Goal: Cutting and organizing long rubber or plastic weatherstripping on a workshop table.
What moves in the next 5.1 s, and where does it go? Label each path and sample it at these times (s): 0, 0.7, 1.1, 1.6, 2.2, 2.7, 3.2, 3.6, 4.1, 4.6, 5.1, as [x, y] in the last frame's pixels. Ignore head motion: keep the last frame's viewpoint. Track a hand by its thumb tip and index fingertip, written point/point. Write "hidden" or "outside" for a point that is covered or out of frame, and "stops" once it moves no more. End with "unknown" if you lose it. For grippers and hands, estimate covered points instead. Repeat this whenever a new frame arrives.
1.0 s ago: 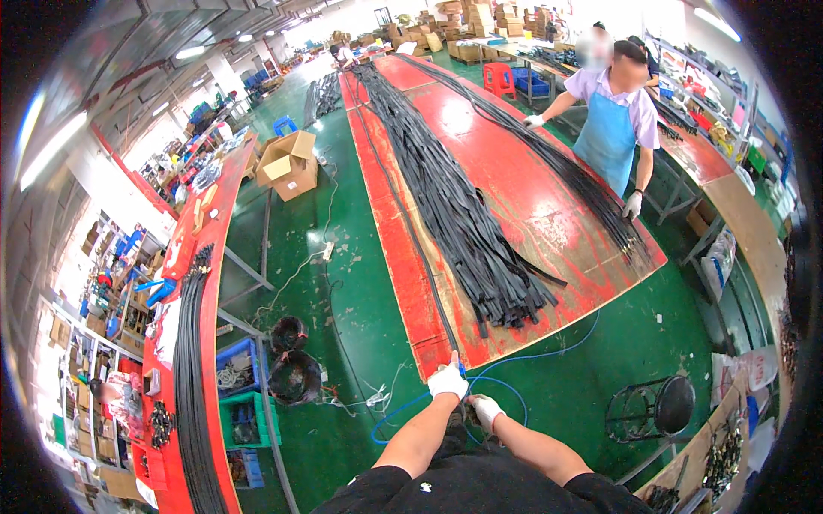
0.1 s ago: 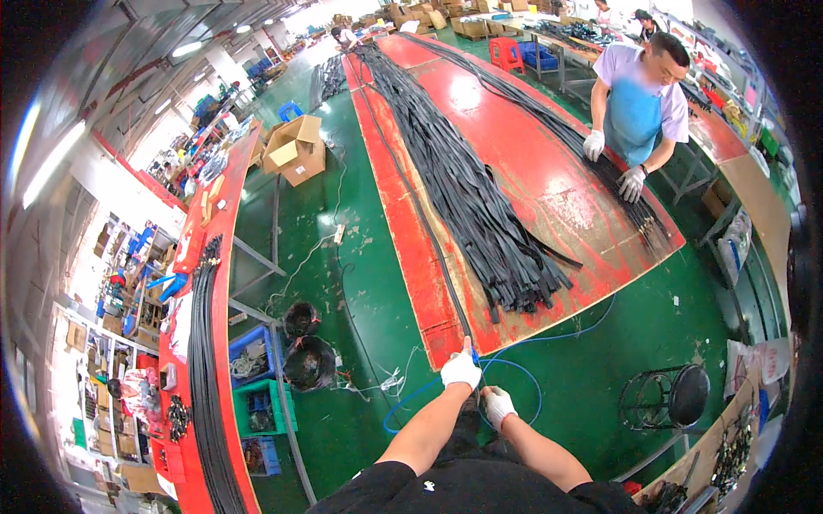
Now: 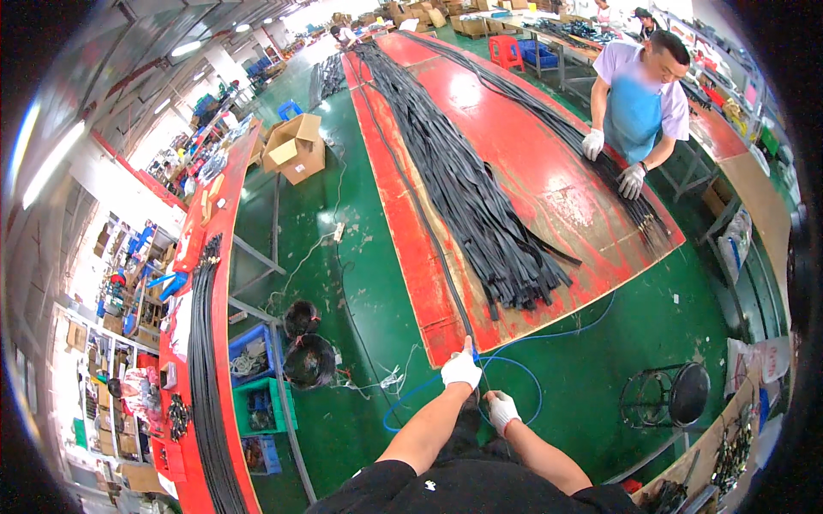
long black sleeve strip: [419, 208] [414, 212] [412, 214] [416, 222] [412, 219] [419, 234] [424, 223] [426, 223] [423, 223] stops
right hand: [488, 391]/[483, 396] [485, 382]/[478, 385] [476, 380]/[472, 380] [480, 392]/[476, 394] [486, 405]/[480, 408] [488, 405]/[482, 406] [480, 406]/[474, 410] [480, 403]/[474, 409] [485, 393]/[479, 396] stops

